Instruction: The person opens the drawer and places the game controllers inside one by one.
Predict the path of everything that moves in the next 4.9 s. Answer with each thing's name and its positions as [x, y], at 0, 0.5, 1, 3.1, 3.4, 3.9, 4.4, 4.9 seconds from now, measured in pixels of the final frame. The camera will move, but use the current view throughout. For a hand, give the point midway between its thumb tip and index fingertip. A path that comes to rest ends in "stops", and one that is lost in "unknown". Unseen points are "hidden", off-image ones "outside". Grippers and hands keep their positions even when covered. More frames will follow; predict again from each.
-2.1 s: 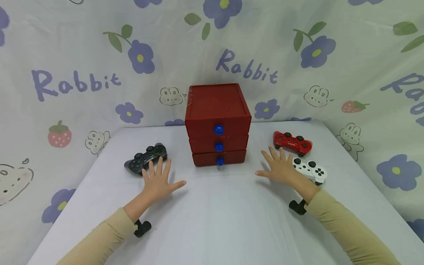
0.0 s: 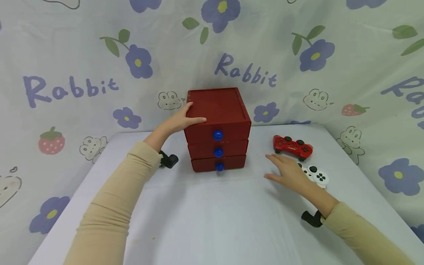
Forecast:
red drawer with blue knob: [219, 163] [219, 163] [219, 163] [220, 169] [220, 170] [220, 172] stops
right hand: [259, 167] [236, 162] [218, 166] [210, 179] [210, 182] [210, 186] unknown

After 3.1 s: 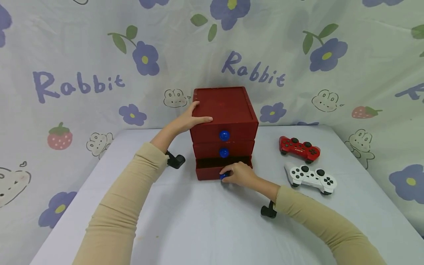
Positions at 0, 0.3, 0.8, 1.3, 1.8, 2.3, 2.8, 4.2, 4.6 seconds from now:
red drawer with blue knob: [225, 169] [225, 171] [225, 173] [225, 174] [225, 174] [225, 175] [226, 177] [226, 186] [226, 188]

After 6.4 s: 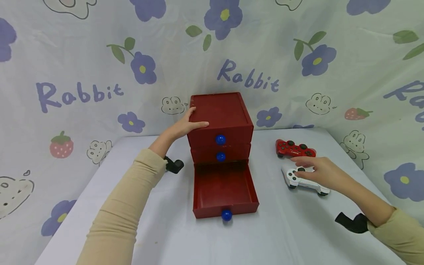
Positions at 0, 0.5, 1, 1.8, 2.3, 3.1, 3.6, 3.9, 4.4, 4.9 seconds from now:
white game controller: [307, 179] [307, 179] [307, 179] [307, 178] [307, 179] [304, 177] [307, 172] [306, 167] [305, 160] [303, 155]
right hand: [288, 169] [297, 168] [301, 172] [299, 178] [296, 179] [294, 178] [297, 173] [297, 167] [296, 160] [293, 156]

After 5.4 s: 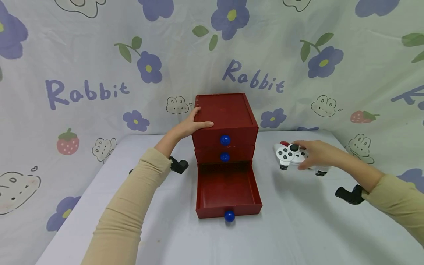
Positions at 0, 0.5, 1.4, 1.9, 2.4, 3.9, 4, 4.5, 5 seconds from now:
white game controller: [301, 156] [291, 157] [274, 163] [258, 166] [240, 171] [227, 183] [227, 183] [225, 185] [224, 186]
right hand: [289, 157] [280, 158] [263, 164] [247, 167] [230, 171] [213, 186] [212, 187] [211, 188] [209, 190]

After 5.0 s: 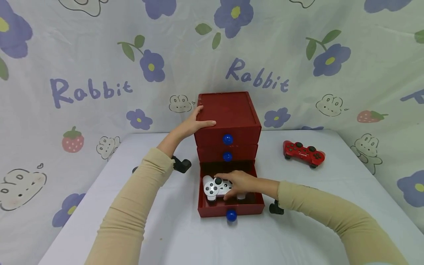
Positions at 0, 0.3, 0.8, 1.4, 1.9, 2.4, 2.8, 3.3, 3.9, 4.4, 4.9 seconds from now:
red drawer with blue knob: [230, 194] [230, 194] [230, 194] [230, 194] [230, 195] [230, 191] [228, 189] [229, 184] [227, 174] [227, 171] [226, 170]
right hand: [211, 189] [212, 181] [224, 184] [225, 227] [220, 220] [221, 213] [219, 207] [219, 197] [218, 182] [217, 177] [217, 175]

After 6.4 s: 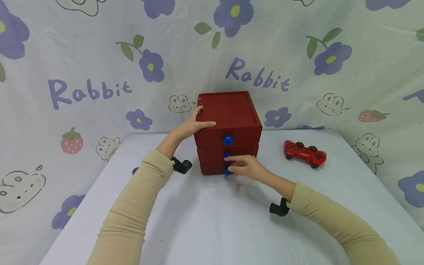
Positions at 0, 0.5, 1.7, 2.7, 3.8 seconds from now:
red drawer with blue knob: [228, 154] [228, 155] [228, 161] [229, 168] [231, 175]
right hand: [220, 166] [219, 158] [219, 167] [221, 182] [225, 198]

